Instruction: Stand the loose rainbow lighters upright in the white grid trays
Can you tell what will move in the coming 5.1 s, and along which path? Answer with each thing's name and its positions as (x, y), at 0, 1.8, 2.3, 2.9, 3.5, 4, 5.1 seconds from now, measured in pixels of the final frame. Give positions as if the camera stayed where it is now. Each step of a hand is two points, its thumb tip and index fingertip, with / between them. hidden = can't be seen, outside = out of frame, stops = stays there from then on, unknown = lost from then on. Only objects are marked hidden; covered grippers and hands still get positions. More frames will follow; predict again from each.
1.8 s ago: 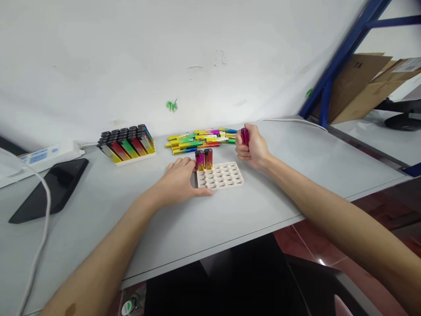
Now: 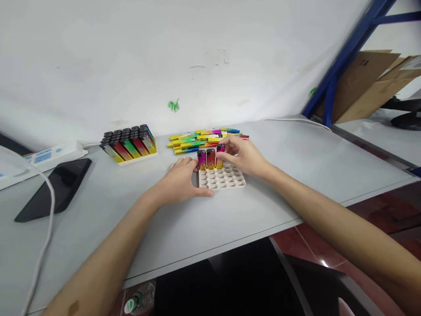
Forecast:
red and gold lighter: (242, 138) (237, 133) (242, 142) (239, 145) (233, 144) (226, 155) (224, 157)
right hand: (216, 154)/(220, 150) (236, 127)/(229, 136) (235, 131)/(244, 147) (234, 135)/(241, 149) (230, 135)/(227, 143) (225, 151)/(227, 146) (240, 140)/(244, 139)

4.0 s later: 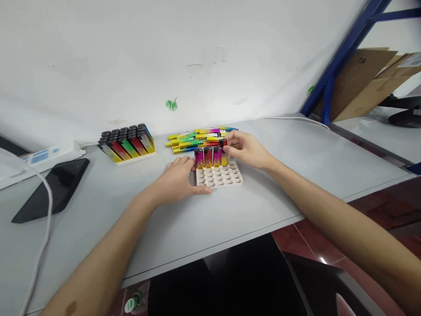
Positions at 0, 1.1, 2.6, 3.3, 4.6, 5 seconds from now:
green and gold lighter: hidden (233, 137) (241, 141) (232, 148) (231, 155) (231, 155)
silver and gold lighter: hidden hidden hidden hidden (227, 141) (251, 134)
left hand: (213, 190)/(195, 175) (209, 196)/(193, 177) (188, 164)/(183, 162) stops
right hand: (224, 150)/(225, 146) (238, 139)/(242, 138) (235, 127)/(241, 145) (226, 138)/(228, 145) (229, 146)/(232, 143) (247, 113)/(245, 127)

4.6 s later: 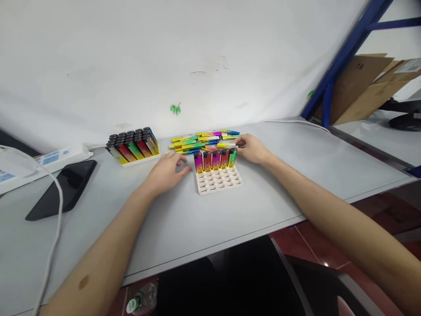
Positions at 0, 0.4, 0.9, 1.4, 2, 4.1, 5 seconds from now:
silver and gold lighter: (228, 143) (251, 136) (248, 139) (245, 141) (247, 138) (192, 172) (192, 172)
red and gold lighter: hidden (211, 148) (211, 148) (211, 148) (211, 148) (228, 140) (239, 136)
left hand: (189, 167)/(186, 164) (190, 167)/(186, 164) (190, 167)/(186, 164) (189, 167)/(186, 164) (190, 167)/(186, 164) (206, 184)/(199, 173) (198, 161)/(193, 160)
right hand: (230, 148)/(233, 146) (248, 117)/(246, 130) (243, 122)/(245, 139) (240, 124)/(242, 143) (242, 122)/(240, 134) (225, 139)/(230, 139) (236, 120)/(238, 138)

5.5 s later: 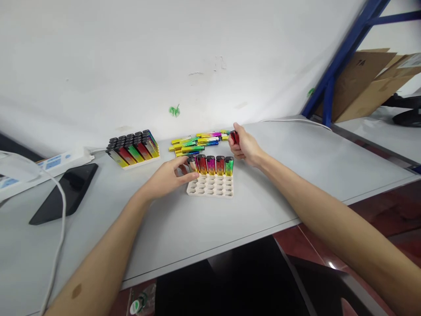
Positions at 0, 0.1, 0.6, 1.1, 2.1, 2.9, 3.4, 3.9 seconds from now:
red and gold lighter: (235, 139) (235, 139) (236, 126) (204, 172) (199, 173) stops
left hand: (200, 173)/(192, 172) (200, 174)/(191, 173) (205, 181)/(198, 168) (206, 185)/(199, 178) (209, 180)/(200, 176) (207, 185)/(201, 176) stops
right hand: (231, 124)/(235, 142) (231, 126)/(236, 141) (234, 116)/(231, 120) (205, 177)/(202, 163) (208, 143)/(208, 145) (236, 131)/(233, 137) (240, 124)/(241, 142) (237, 126)/(240, 144)

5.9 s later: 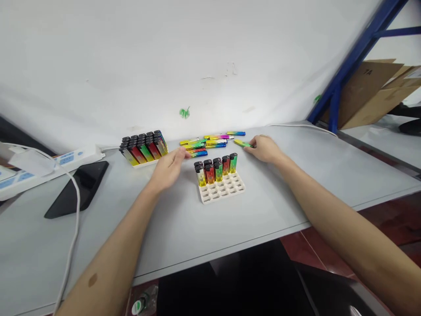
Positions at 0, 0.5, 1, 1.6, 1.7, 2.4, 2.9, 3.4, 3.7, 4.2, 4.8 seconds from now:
green and gold lighter: (242, 144) (253, 139) (244, 146) (245, 143) (245, 139) (227, 168) stops
blue and gold lighter: (236, 133) (236, 133) (236, 133) (236, 133) (236, 133) (236, 133) (236, 133) (236, 133) (246, 138) (254, 139) (252, 143)
left hand: (185, 147)/(192, 158) (188, 167)/(192, 164) (188, 170)/(192, 165) (189, 172)/(193, 165) stops
right hand: (245, 148)/(250, 147) (251, 122)/(248, 137) (241, 134)/(243, 149) (247, 130)/(240, 140) (244, 130)/(241, 137) (226, 173)/(227, 161) (234, 148)/(237, 151) (242, 137)/(242, 131) (247, 141)/(250, 139) (248, 122)/(253, 135) (247, 126)/(249, 146)

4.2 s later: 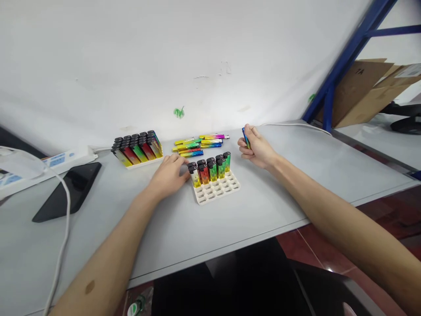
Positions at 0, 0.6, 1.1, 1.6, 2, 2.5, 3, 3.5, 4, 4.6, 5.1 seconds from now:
blue and gold lighter: (247, 139) (245, 143) (242, 145) (240, 142) (240, 159) (231, 164) stops
blue and gold lighter: (191, 154) (191, 154) (191, 154) (191, 154) (194, 154) (190, 160) (191, 160) (193, 158) (204, 153) (243, 141) (241, 147)
left hand: (187, 174)/(190, 166) (186, 174)/(190, 166) (186, 174)/(189, 166) (186, 174)/(189, 166) (182, 170)/(190, 157) (183, 169)/(187, 161) (181, 167)/(187, 161) (185, 160)/(188, 160) (194, 154)/(189, 156) (187, 168)/(187, 148) (185, 167)/(185, 155)
right hand: (242, 122)/(247, 135) (241, 126)/(244, 146) (239, 131)/(243, 148) (240, 126)/(235, 140) (238, 159)/(236, 153) (229, 165)/(234, 156) (230, 163)/(234, 158) (230, 158)/(235, 151) (217, 157)/(213, 155) (238, 124)/(243, 134) (237, 137)/(241, 149)

